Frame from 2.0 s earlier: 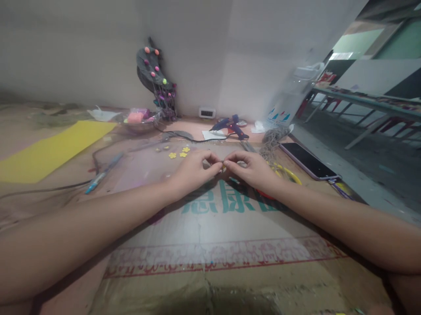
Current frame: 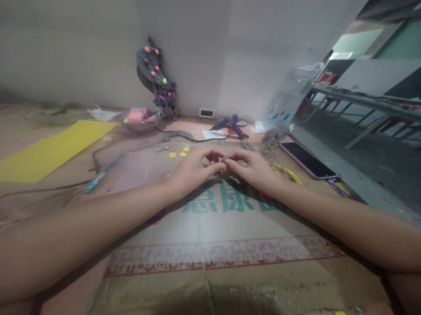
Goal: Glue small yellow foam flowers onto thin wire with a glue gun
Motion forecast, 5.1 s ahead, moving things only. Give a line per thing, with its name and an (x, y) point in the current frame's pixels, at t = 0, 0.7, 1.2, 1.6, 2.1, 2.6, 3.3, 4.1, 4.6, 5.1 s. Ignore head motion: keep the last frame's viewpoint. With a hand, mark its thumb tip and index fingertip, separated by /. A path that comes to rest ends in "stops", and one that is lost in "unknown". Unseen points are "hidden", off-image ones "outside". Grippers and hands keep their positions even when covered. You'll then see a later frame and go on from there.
yellow foam flower on thin wire: (223, 164) (224, 164) (232, 179) (230, 180) (223, 163) stops
small thread snips: (218, 167) (218, 162) (218, 158) (221, 156) (241, 142) (228, 153) (229, 155) (230, 153) (228, 155) (229, 156)
left hand: (224, 164)/(224, 160) (224, 164)/(222, 169) (230, 179)/(227, 182) (230, 179)/(227, 181) (222, 163)/(219, 167) (219, 159)/(217, 163) stops
right hand: (225, 161)/(224, 166) (231, 154)/(220, 152) (223, 167)/(225, 171) (227, 160)/(224, 157) (242, 147)/(236, 142) (231, 157)/(223, 147) (232, 157)/(225, 150) (233, 157)/(225, 150) (230, 158)/(224, 152) (230, 158)/(224, 154)

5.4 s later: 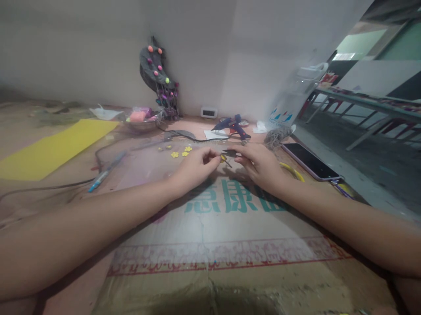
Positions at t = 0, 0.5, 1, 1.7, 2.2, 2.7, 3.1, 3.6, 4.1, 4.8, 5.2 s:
yellow foam flower on thin wire: (223, 158) (223, 160) (224, 160) (223, 157) (225, 160) (228, 165) stops
small thread snips: (234, 153) (232, 155) (232, 155) (233, 154) (233, 148) (241, 159) (239, 158) (239, 158) (237, 160) (235, 163) (235, 163)
left hand: (222, 158)/(220, 162) (221, 158)/(220, 163) (222, 158)/(220, 163) (222, 158)/(220, 162) (224, 160)/(221, 163) (227, 165)/(223, 168) (226, 161)/(225, 170) (227, 164)/(224, 167) stops
right hand: (235, 157)/(227, 150) (233, 159)/(227, 152) (233, 159)/(227, 152) (236, 157)/(228, 151) (239, 155)/(231, 139) (230, 161)/(230, 167) (228, 162)/(230, 169) (229, 161)/(230, 168) (229, 162)/(232, 171) (229, 167)/(229, 171) (229, 167)/(229, 171)

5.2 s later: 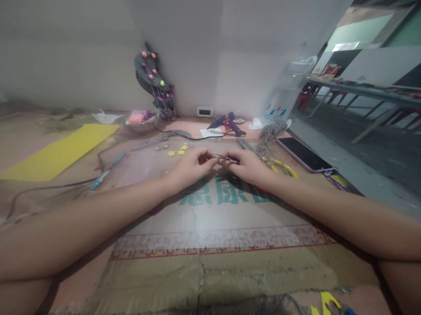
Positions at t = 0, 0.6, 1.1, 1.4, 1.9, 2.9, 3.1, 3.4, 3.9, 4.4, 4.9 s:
small thread snips: (227, 158) (228, 158) (228, 157) (228, 157) (228, 156) (228, 156) (227, 156) (228, 155) (229, 156) (235, 147) (232, 144)
right hand: (221, 162)/(222, 166) (221, 160)/(223, 165) (220, 160)/(223, 165) (221, 161)/(223, 165) (222, 159)/(225, 165) (222, 159)/(224, 165) (220, 160)/(223, 166) (221, 159)/(224, 165) (221, 160)/(224, 165) (226, 149)/(224, 147) (230, 152)/(227, 133)

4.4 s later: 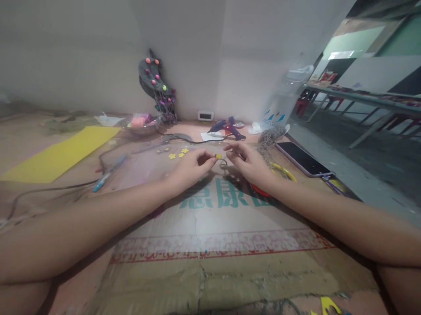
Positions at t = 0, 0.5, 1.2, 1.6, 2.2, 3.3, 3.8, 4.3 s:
yellow foam flower on thin wire: (218, 157) (220, 160) (222, 164) (219, 161) (221, 168) (223, 169) (220, 156) (218, 155)
small thread snips: (236, 151) (232, 148) (219, 153) (192, 148) stops
left hand: (217, 160)/(215, 164) (218, 162)/(215, 166) (219, 167)/(218, 172) (216, 163)/(214, 167) (217, 169)/(215, 172) (220, 170)/(217, 173) (215, 157)/(215, 161) (216, 157)/(215, 162)
right hand: (226, 153)/(224, 151) (230, 156)/(227, 137) (221, 156)/(215, 147) (226, 161)/(219, 158) (225, 163)/(216, 153) (232, 150)/(227, 144) (239, 140)/(239, 129) (226, 132)/(227, 129)

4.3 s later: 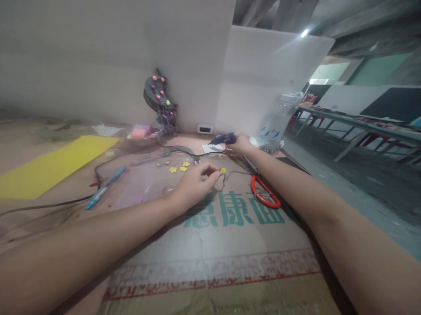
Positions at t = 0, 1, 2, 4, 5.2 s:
yellow foam flower on thin wire: (223, 171) (216, 162) (215, 161) (219, 167) (220, 172)
dark blue glue gun: (226, 139) (254, 166) (249, 170) (230, 143) (230, 143)
left hand: (221, 172)/(220, 177) (213, 164)/(212, 170) (212, 164)/(211, 169) (217, 168)/(214, 174) (219, 174)/(217, 180)
right hand: (226, 146)/(227, 143) (244, 171)/(244, 175) (240, 175)/(239, 172) (238, 148)/(238, 144) (224, 171)/(225, 172)

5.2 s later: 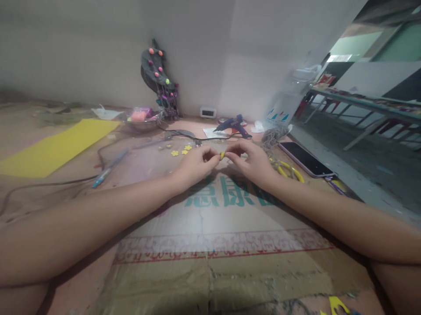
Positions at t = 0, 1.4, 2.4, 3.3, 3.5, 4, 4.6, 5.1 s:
right hand: (226, 154)/(227, 155) (228, 156)/(221, 157) (230, 154)/(225, 152) (225, 156)/(225, 158) (228, 153)/(223, 155) (250, 131)/(240, 136) (240, 137)/(237, 143) (234, 141)/(233, 149)

